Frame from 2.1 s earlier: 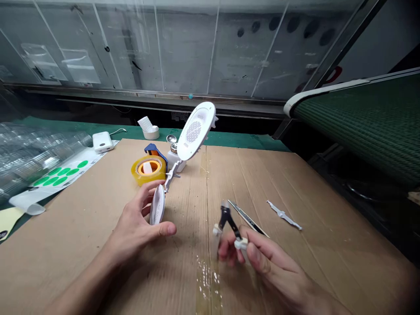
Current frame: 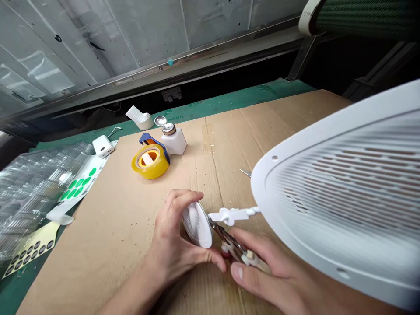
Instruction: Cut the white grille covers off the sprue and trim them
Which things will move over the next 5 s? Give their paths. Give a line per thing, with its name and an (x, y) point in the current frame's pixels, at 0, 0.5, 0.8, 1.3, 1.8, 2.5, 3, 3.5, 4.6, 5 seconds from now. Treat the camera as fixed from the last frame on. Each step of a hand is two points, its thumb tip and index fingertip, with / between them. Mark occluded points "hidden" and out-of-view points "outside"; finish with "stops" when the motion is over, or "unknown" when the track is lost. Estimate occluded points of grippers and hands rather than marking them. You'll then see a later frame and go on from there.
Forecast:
white oval grille cover: (198, 224) (197, 224) (183, 228) (98, 259) (109, 234) stops
white oval grille cover: (348, 191) (350, 189) (307, 166) (210, 200) (210, 200) (164, 172) (158, 192) (195, 220) stops
white plastic sprue: (232, 215) (231, 214) (216, 203) (180, 232) (180, 232) (115, 180) (145, 159) (240, 210) (249, 217) (237, 202)
cream-handled flush cutters: (235, 248) (235, 249) (216, 254) (158, 295) (265, 189) (273, 204) (247, 222) (241, 250) (242, 252) (234, 246)
left hand: (233, 266)/(202, 196) (231, 256)/(203, 197) (206, 262)/(184, 203) (114, 279)/(99, 233) (154, 208)/(166, 187) (152, 174)/(167, 150) (168, 198)/(168, 172) (233, 264)/(196, 194) (231, 252)/(197, 201) (224, 246)/(193, 205)
right hand: (236, 269)/(221, 231) (231, 260)/(219, 243) (196, 280)/(198, 272) outside (257, 192)/(248, 210) (288, 240)/(247, 206) (250, 248)/(224, 230) (230, 280)/(230, 269) (227, 281)/(219, 261) (221, 277)/(221, 264)

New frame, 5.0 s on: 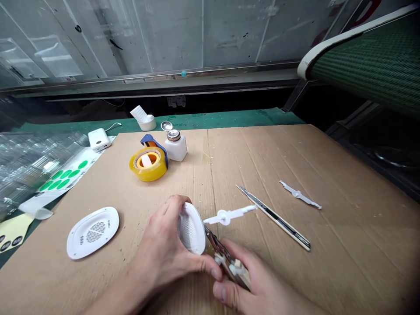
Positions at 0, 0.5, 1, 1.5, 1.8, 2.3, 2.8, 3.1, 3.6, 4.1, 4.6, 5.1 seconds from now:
white oval grille cover: (192, 228) (186, 225) (164, 208) (167, 216) (169, 222) (192, 268) (195, 280) (195, 280) (196, 284) (194, 291) stops
white plastic sprue: (228, 215) (260, 145) stops
white plastic sprue: (299, 195) (299, 195) (299, 195) (274, 172) (266, 162) stops
cream-handled flush cutters: (226, 260) (227, 251) (215, 234) (219, 233) stops
slim metal utility knife: (274, 217) (274, 217) (274, 217) (274, 217) (274, 217) (268, 213) (257, 244) (259, 243) (261, 246) (260, 246) (258, 246) (257, 248)
left hand: (216, 259)/(190, 214) (215, 254)/(190, 208) (152, 192)/(176, 180) (144, 182)/(191, 190) (152, 184)/(193, 202) (198, 212)/(241, 269) (207, 226)/(233, 274) (209, 228)/(232, 287) (212, 233)/(236, 285) (211, 239)/(237, 293) (217, 236)/(243, 298) (216, 240)/(249, 298)
right hand: (212, 291)/(211, 277) (213, 278)/(217, 267) (219, 252)/(216, 222) (271, 169)/(273, 169) (251, 181)/(250, 175) (259, 211)/(254, 214) (233, 260)/(227, 248) (231, 264)/(230, 251) (228, 265)/(242, 262) (227, 267)/(243, 267) (225, 266)/(240, 267) (223, 268)/(238, 268)

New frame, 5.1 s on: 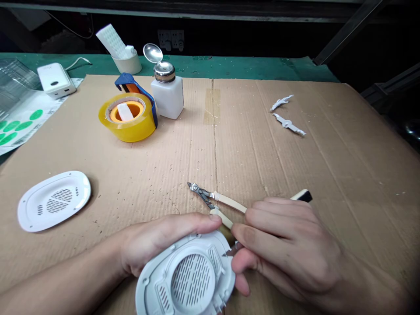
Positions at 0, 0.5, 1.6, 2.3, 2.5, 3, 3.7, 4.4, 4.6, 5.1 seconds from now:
white oval grille cover: (54, 201) (54, 201) (54, 201) (54, 201) (54, 201) (54, 201) (54, 201) (54, 201) (48, 194) (23, 163)
white oval grille cover: (187, 278) (187, 281) (191, 281) (189, 279) (190, 276) (165, 200) (166, 201) (139, 169) (125, 174) (125, 174)
slim metal utility knife: (266, 225) (263, 226) (288, 194) (294, 172) (291, 173) (293, 242) (270, 237) (272, 188) (271, 185) (272, 178)
left hand: (219, 218)/(263, 295) (224, 220)/(270, 286) (220, 209)/outside (213, 201)/outside (212, 199)/outside (123, 147)/(197, 149) (137, 149)/(202, 150) (158, 173)/(140, 147) (125, 196)/(116, 145) (38, 169)/(41, 130)
right hand: (227, 254)/(244, 248) (225, 253)/(243, 252) (251, 188)/(257, 194) (272, 168)/(270, 147) (272, 170)/(270, 167) (256, 228)/(232, 210) (226, 249)/(206, 242) (274, 181)/(257, 177) (257, 179)/(262, 184) (261, 177)/(262, 175)

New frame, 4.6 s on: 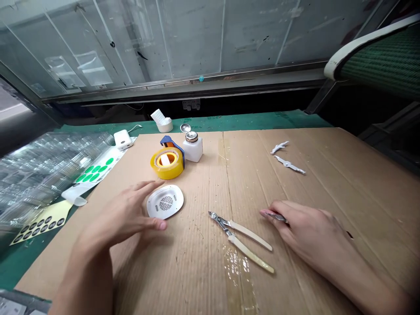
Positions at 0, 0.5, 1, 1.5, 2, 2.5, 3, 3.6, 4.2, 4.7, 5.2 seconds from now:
white oval grille cover: (121, 214) (126, 193) (216, 260) (213, 260) (214, 264) (216, 284) (214, 289) (212, 289) (212, 294) (215, 293) (216, 294)
slim metal utility knife: (283, 220) (282, 212) (279, 204) (299, 214) (329, 189) (275, 248) (278, 253) (276, 253) (270, 256) (262, 247) (268, 244)
left hand: (166, 220)/(161, 182) (135, 197)/(131, 175) (211, 214)/(254, 240) (210, 215)/(251, 247) (212, 213)/(252, 243) (220, 228)/(257, 298) (222, 233)/(266, 310) (222, 236)/(251, 312) (224, 241)/(256, 314) (222, 234)/outside (224, 235)/outside
right hand: (267, 212)/(274, 218) (270, 210)/(271, 209) (274, 204)/(266, 202) (296, 208)/(306, 217) (323, 187)/(316, 189) (255, 260)/(255, 260) (253, 266)/(265, 274) (250, 264)/(260, 274) (244, 267)/(260, 279) (241, 266)/(251, 260) (241, 254)/(257, 258)

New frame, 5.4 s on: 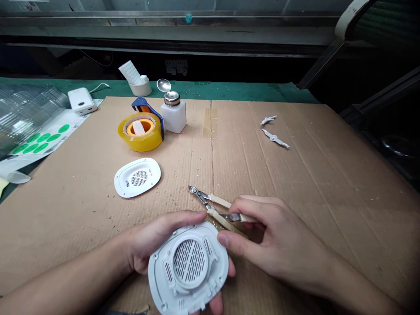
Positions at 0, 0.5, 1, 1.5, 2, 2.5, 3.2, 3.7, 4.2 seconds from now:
white oval grille cover: (188, 266) (188, 266) (188, 265) (187, 267) (187, 271) (190, 270) (192, 266) (187, 258) (183, 257)
slim metal utility knife: (247, 218) (245, 225) (257, 222) (255, 224) (252, 225) (244, 226) (262, 174) (255, 181) (255, 182)
left hand: (202, 209)/(237, 290) (203, 207)/(236, 292) (203, 210)/(237, 289) (204, 211)/(225, 285) (204, 215)/(230, 292) (206, 213)/(241, 297) (207, 213)/(245, 292) (201, 205)/(242, 281) (195, 199)/(238, 273)
right hand: (220, 232)/(238, 236) (228, 241)/(235, 235) (227, 245)/(248, 245) (224, 245)/(247, 246) (219, 246)/(241, 244) (224, 239)/(231, 231) (250, 176)/(250, 164) (252, 176)/(255, 180) (257, 173)/(255, 170)

